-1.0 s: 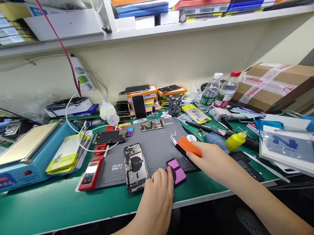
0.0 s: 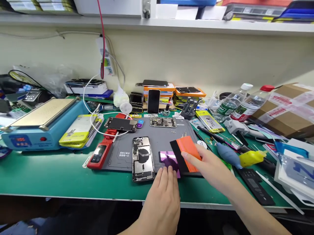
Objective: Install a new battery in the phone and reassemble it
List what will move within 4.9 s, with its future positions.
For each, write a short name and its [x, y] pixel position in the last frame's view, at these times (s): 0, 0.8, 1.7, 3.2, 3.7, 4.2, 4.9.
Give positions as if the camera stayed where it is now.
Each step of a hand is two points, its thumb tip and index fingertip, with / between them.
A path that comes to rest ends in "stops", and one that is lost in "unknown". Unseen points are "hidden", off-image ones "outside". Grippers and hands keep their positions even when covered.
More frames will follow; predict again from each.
orange squeegee with black felt edge: [185, 154] [165, 157] [170, 160] hidden [171, 166] [170, 155] [170, 158]
left hand: [180, 194]/[177, 173] [182, 192]/[177, 175] [169, 171]/[174, 170] [180, 187]/[178, 171] [177, 189]/[179, 173] stops
right hand: [180, 151]/[179, 152] [173, 162]/[165, 155] [184, 163]/[172, 157] unknown

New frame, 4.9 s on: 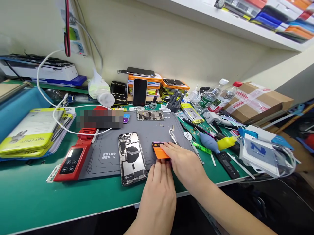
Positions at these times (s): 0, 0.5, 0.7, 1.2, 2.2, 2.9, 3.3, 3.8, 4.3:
orange squeegee with black felt edge: [160, 151] [170, 144] [175, 141] [170, 144] [160, 155] [171, 145] [172, 146] [170, 151] [176, 149]
left hand: [171, 181]/[170, 163] [171, 183]/[169, 164] [171, 185]/[170, 165] [174, 185]/[170, 165] [173, 191]/[170, 168] [173, 194]/[169, 172] [172, 208]/[171, 186] [170, 204]/[169, 184] [168, 203]/[169, 183]

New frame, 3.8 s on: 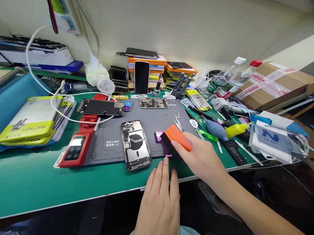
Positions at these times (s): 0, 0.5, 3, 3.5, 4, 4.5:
orange squeegee with black felt edge: [176, 139] [183, 137] hidden hidden hidden hidden
black L-shaped phone battery: [164, 143] [164, 143] [173, 189] [170, 208] [171, 220] [174, 226]
left hand: [176, 189]/[175, 170] [174, 188]/[175, 170] [179, 183]/[181, 179] [149, 208]/[169, 188] [163, 234]/[166, 180] [167, 206]/[164, 188]
right hand: [170, 141]/[176, 146] [178, 136]/[184, 141] [200, 184]/[192, 167] [177, 177]/[174, 181] [175, 186]/[177, 196] [172, 192]/[174, 197]

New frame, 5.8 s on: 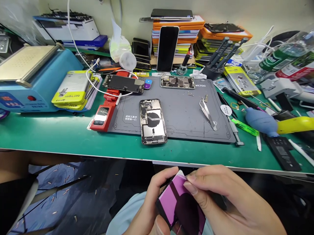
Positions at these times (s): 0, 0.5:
left hand: [160, 215]/[174, 170] [158, 208]/[172, 170]

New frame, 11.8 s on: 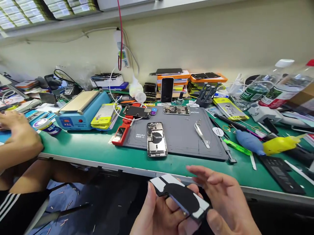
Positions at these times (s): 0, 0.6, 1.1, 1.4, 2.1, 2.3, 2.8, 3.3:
black L-shaped phone battery: [180, 195] [174, 169] [184, 177] [179, 186] [176, 179] [173, 174] [164, 139] [158, 137]
left hand: [154, 177]/[181, 179] [159, 168]/[180, 175] [161, 179]/[171, 184] [162, 162]/[166, 164] [164, 159]/[163, 162] [159, 154]/[159, 157] [146, 153]/[147, 150] [149, 152]/[148, 144]

